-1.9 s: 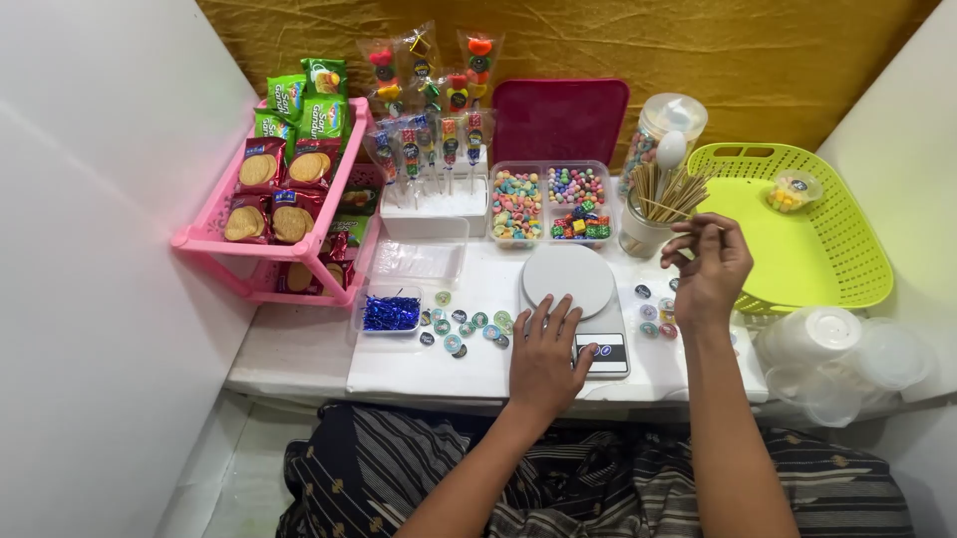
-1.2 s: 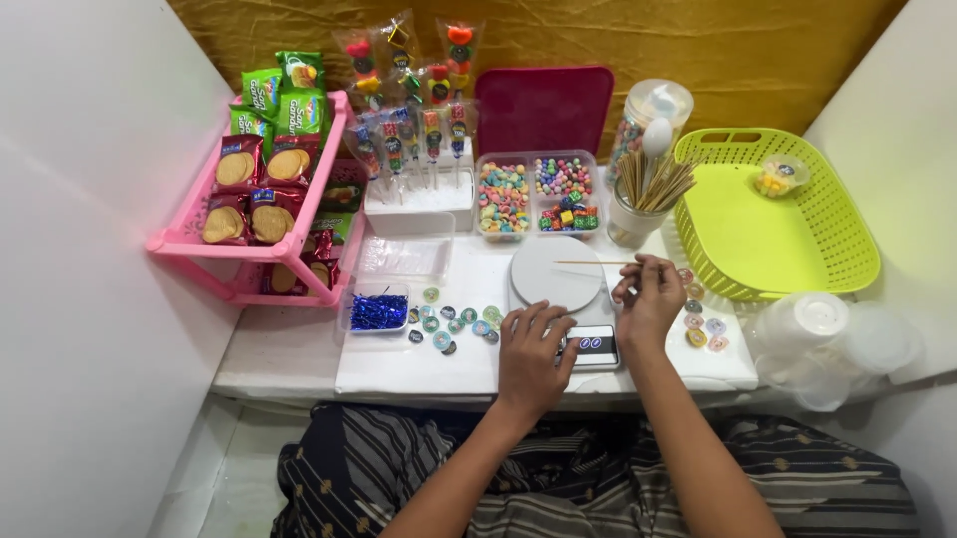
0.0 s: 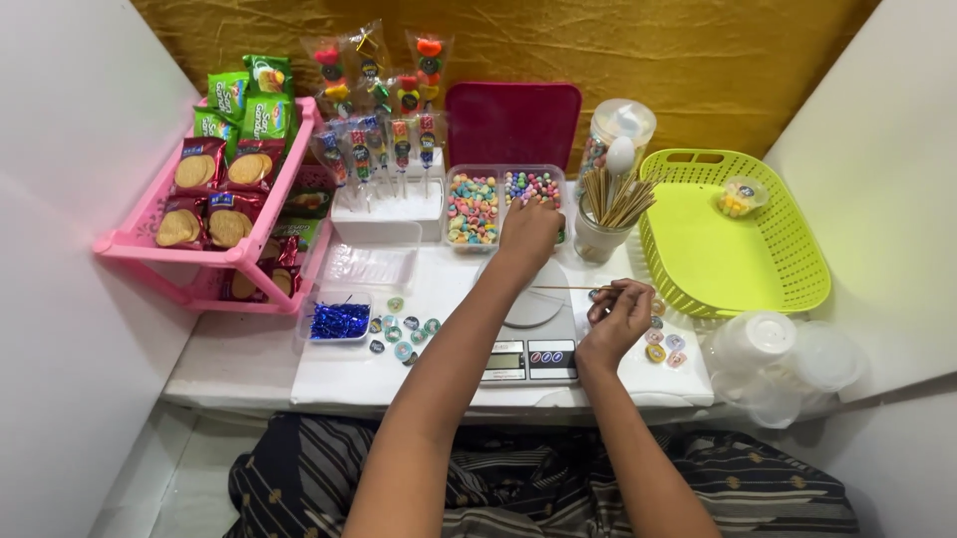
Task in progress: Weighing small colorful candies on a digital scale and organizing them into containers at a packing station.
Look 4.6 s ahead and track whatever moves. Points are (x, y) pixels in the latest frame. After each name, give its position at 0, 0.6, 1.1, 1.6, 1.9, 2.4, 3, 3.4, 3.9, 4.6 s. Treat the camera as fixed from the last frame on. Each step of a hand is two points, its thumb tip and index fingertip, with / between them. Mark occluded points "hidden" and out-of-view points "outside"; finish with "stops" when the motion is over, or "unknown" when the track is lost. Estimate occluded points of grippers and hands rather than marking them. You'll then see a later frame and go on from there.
thin wooden skewer: (574, 288) (577, 283) (563, 291) (559, 291) (557, 292) (551, 290) (551, 284) (546, 267) (530, 280) (543, 286)
green dice-shaped candy: hidden (518, 255) (511, 289) (513, 287) (514, 287) (515, 283) (528, 278) (537, 264) (515, 274) (537, 281)
left hand: (550, 230)/(558, 231) (511, 265)/(523, 250) (504, 290)/(515, 287) (509, 291)/(510, 284) (511, 290)/(510, 285) (517, 286)/(511, 278) (538, 288)/(525, 269) (531, 290)/(518, 280) (524, 279)/(523, 278) (540, 290)/(534, 285)
right hand: (640, 283)/(618, 284) (640, 284)/(623, 280) (627, 286)/(611, 285) (624, 283)/(604, 286) (613, 286)/(592, 289) (602, 286)/(577, 286) (593, 286)/(570, 282) (598, 283)/(579, 274) (562, 283)/(548, 285) (551, 291)/(540, 286)

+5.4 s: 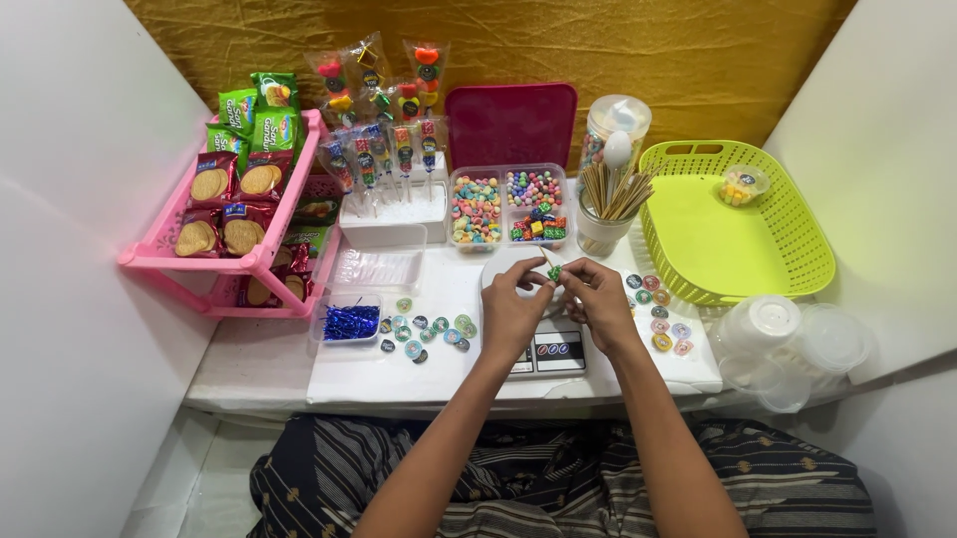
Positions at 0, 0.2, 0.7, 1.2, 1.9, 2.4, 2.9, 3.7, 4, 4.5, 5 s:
yellow dice-shaped candy: (537, 229) (537, 229) (536, 227) (536, 225) (527, 242) hidden hidden (558, 259) (554, 262) (558, 273) (563, 271)
left hand: (553, 288)/(546, 266) (531, 260)/(531, 244) (539, 228)/(530, 222) (535, 231)/(531, 223) (525, 249)/(527, 252) (528, 250)/(519, 260) (552, 253)/(533, 262) (548, 264)/(548, 266) (546, 269)/(545, 270) (552, 282)/(549, 282) (549, 276)/(546, 276)

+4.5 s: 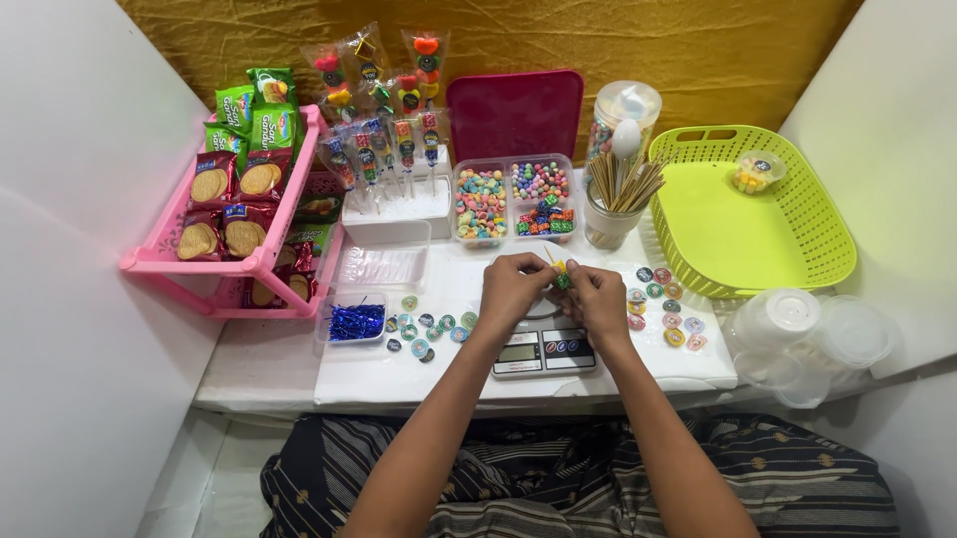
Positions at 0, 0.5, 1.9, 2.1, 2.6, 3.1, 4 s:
thin wooden skewer: (564, 281) (569, 279) (572, 282) (573, 281) (562, 292) (553, 302) (555, 305)
green dice-shaped candy: (564, 281) (567, 279) (571, 281) (572, 278) (559, 289) (551, 302) (555, 304)
yellow dice-shaped candy: (561, 269) (566, 267) (568, 269) (569, 267) (555, 278) (544, 292) (547, 294)
pinkish-red dice-shaped candy: hidden hidden hidden hidden (536, 259) (517, 272) (523, 269)
left hand: (555, 279)/(552, 279) (551, 273)/(548, 272) (520, 214)/(526, 211) (522, 204)/(520, 200) (535, 271)/(533, 257) (511, 272)/(521, 264) (519, 275)/(522, 266)
right hand: (570, 263)/(561, 286) (567, 267)/(557, 280) (571, 271)/(558, 283) (571, 269)/(558, 282) (559, 279)/(552, 293) (546, 292)/(542, 308) (548, 293)/(545, 311)

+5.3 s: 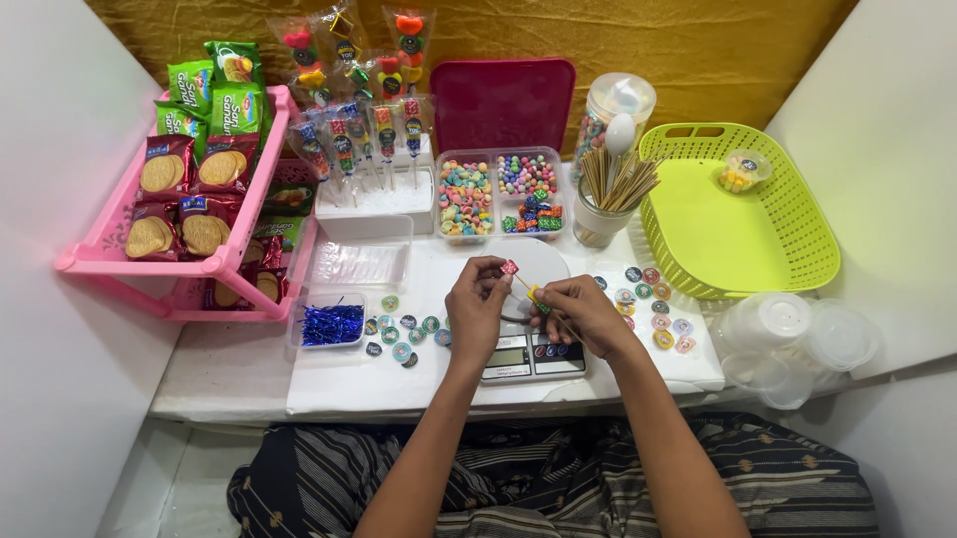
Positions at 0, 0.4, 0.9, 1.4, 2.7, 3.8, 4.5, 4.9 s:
thin wooden skewer: (543, 306) (544, 307) (546, 307) (549, 308) (537, 296) (535, 284) (544, 278) (569, 268)
green dice-shaped candy: (541, 305) (543, 305) (543, 304) (546, 303) (530, 292) (530, 281) (539, 275) (566, 263)
yellow dice-shaped candy: (534, 294) (535, 295) (534, 292) (537, 291) (519, 283) (521, 272) (532, 264) (561, 251)
pinkish-red dice-shaped candy: (510, 267) (513, 271) (521, 275) (529, 280) (507, 274) (511, 263) (523, 253) (556, 239)
left hand: (509, 276)/(506, 263) (512, 280)/(509, 265) (520, 284)/(517, 272) (527, 291)/(524, 278) (507, 276)/(505, 273) (517, 277)/(492, 265) (518, 273)/(490, 260) (515, 236)/(509, 225)
right hand: (535, 294)/(534, 312) (535, 293)/(534, 311) (537, 291)/(534, 309) (538, 289)/(538, 306) (545, 301)/(541, 314) (542, 294)/(536, 304) (549, 286)/(542, 296) (575, 277)/(565, 271)

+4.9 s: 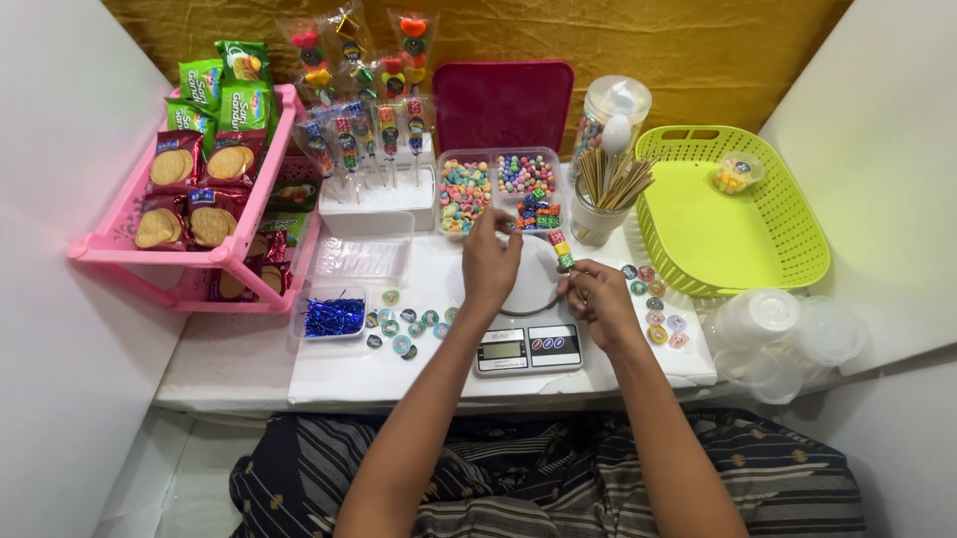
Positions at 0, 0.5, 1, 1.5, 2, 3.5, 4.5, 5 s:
thin wooden skewer: (568, 266) (587, 258) (586, 257) (562, 280) (569, 287) (562, 302) (550, 296) (549, 299)
green dice-shaped candy: (565, 262) (586, 253) (585, 253) (557, 275) (564, 284) (557, 300) (547, 296) (544, 299)
yellow dice-shaped candy: (561, 250) (583, 239) (582, 241) (548, 266) (555, 274) (546, 294) (534, 297) (531, 299)
pinkish-red dice-shaped candy: (556, 238) (580, 228) (580, 229) (540, 257) (545, 265) (532, 289) (521, 298) (520, 299)
orange dice-shaped candy: hidden hidden hidden (509, 258) (514, 272) (521, 285) (508, 300) (506, 299)
left hand: (516, 233)/(510, 223) (531, 205)/(541, 198) (530, 204)/(540, 191) (504, 262)/(510, 254) (504, 279)/(517, 269) (522, 290)/(530, 279) (509, 307)/(511, 290) (511, 307)/(514, 288)
right hand: (574, 275)/(564, 269) (595, 259)/(580, 259) (592, 259)/(580, 259) (567, 280)/(561, 284) (578, 287)/(570, 290) (565, 293)/(563, 308) (564, 304)/(562, 295) (562, 307)/(559, 300)

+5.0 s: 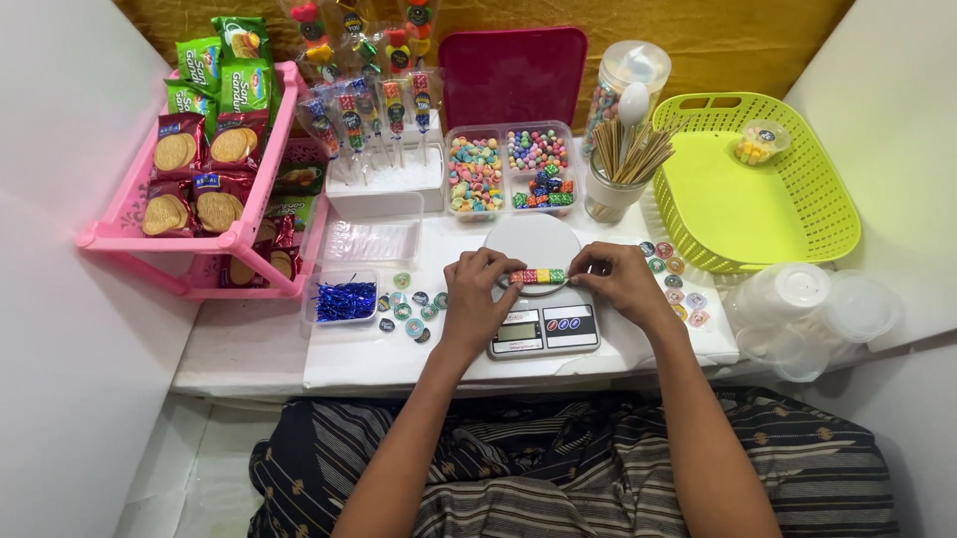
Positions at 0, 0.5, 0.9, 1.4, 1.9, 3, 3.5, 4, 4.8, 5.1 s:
left hand: (522, 285)/(525, 266) (532, 284)/(531, 266) (545, 285)/(543, 266) (555, 289)/(555, 262) (548, 284)/(548, 271) (547, 285)/(549, 249) (542, 291)/(542, 251) (535, 286)/(539, 254) (426, 240)/(432, 223) (379, 240)/(375, 231)
right hand: (575, 284)/(572, 277) (573, 286)/(569, 277) (572, 287)/(568, 278) (570, 286)/(567, 279) (570, 287)/(566, 278) (593, 319)/(599, 291) (588, 275)/(591, 264) (578, 272)/(577, 272) (589, 271)/(582, 264) (586, 270)/(581, 262)

